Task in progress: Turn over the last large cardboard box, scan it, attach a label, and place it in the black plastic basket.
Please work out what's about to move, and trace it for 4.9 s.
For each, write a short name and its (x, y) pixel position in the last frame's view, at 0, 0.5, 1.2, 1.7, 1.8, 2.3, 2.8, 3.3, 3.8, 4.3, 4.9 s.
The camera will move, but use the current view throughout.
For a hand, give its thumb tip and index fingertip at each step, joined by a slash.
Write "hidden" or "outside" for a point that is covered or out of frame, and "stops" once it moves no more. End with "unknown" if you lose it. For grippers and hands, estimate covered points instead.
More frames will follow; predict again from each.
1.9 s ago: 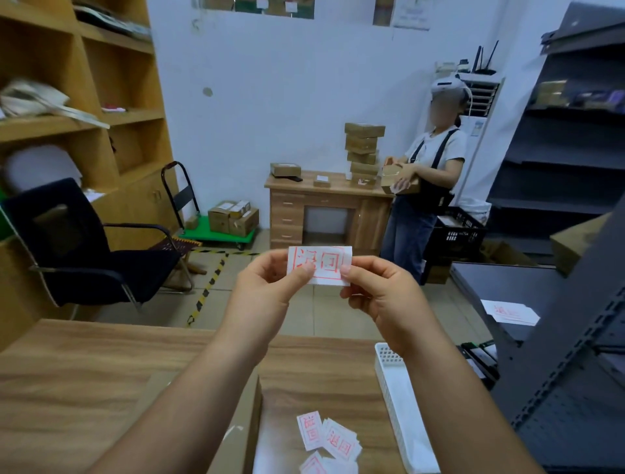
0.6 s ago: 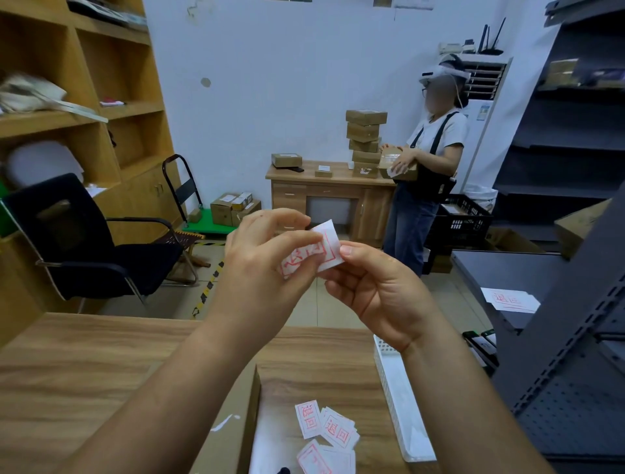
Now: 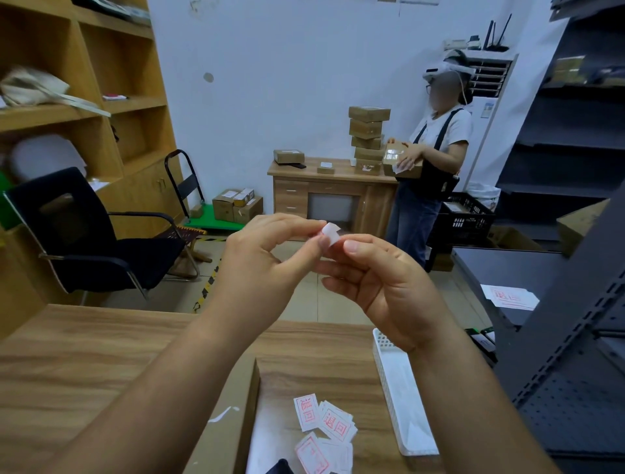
white sticker with red print: (329, 235) (326, 238) (323, 239) (302, 237) (301, 240) (309, 245) (310, 254) (317, 247) (339, 272) (345, 336) (269, 347)
translucent sticker backing paper: hidden hidden hidden hidden hidden hidden hidden (323, 243) (342, 270) (414, 372) (396, 371)
left hand: (325, 236)/(330, 220) (327, 238)/(330, 224) (324, 239)/(321, 241) (316, 240)/(315, 236) (316, 240)/(320, 235) (322, 244)/(323, 237) (319, 250)/(320, 243) (302, 239)/(317, 235) (336, 270)/(341, 269) (329, 331)/(333, 335) (253, 342)/(256, 343)
right hand: (345, 245)/(326, 240) (339, 247)/(324, 242) (333, 248)/(321, 243) (330, 248)/(317, 245) (331, 248)/(317, 246) (329, 246)/(319, 240) (328, 250)/(318, 250) (333, 251)/(321, 252) (349, 281)/(342, 280) (427, 373)/(422, 375) (403, 374)/(406, 377)

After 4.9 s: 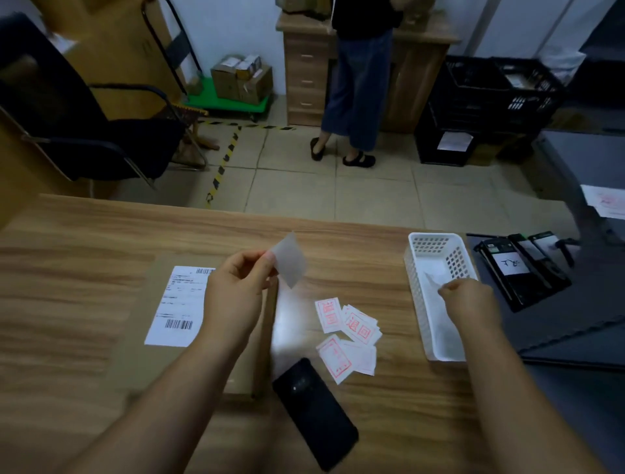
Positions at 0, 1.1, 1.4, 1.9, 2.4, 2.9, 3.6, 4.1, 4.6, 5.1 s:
white sticker with red print: (288, 260) (270, 272) (249, 276) (189, 290) (235, 281) (233, 289) (211, 299) outside hidden hidden
large flat cardboard box with shipping label: (193, 323) (193, 323) (193, 323) (193, 323) (193, 323) (193, 323) (173, 329) outside hidden hidden
left hand: (268, 254)/(272, 256) (254, 262)/(257, 265) (253, 313)/(247, 283) (177, 299)/(168, 283) (171, 290)/(168, 274) (166, 336)/(175, 315) (129, 396)/(123, 339) outside unknown
right hand: (444, 287)/(444, 288) (369, 273)/(367, 283) (253, 276)/(247, 276) (240, 287)/(243, 281) (247, 281)/(249, 279) (228, 289)/(248, 272) (206, 391)/(229, 349) outside unknown

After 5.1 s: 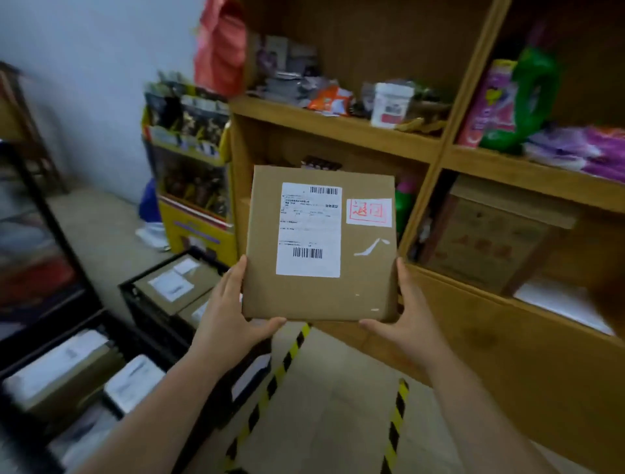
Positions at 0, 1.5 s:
white sticker with red print: (369, 212) (184, 244)
large flat cardboard box with shipping label: (321, 244) (178, 265)
left hand: (285, 316)/(240, 251) (185, 290)/(150, 287)
right hand: (356, 322)/(399, 254) (209, 271)/(206, 253)

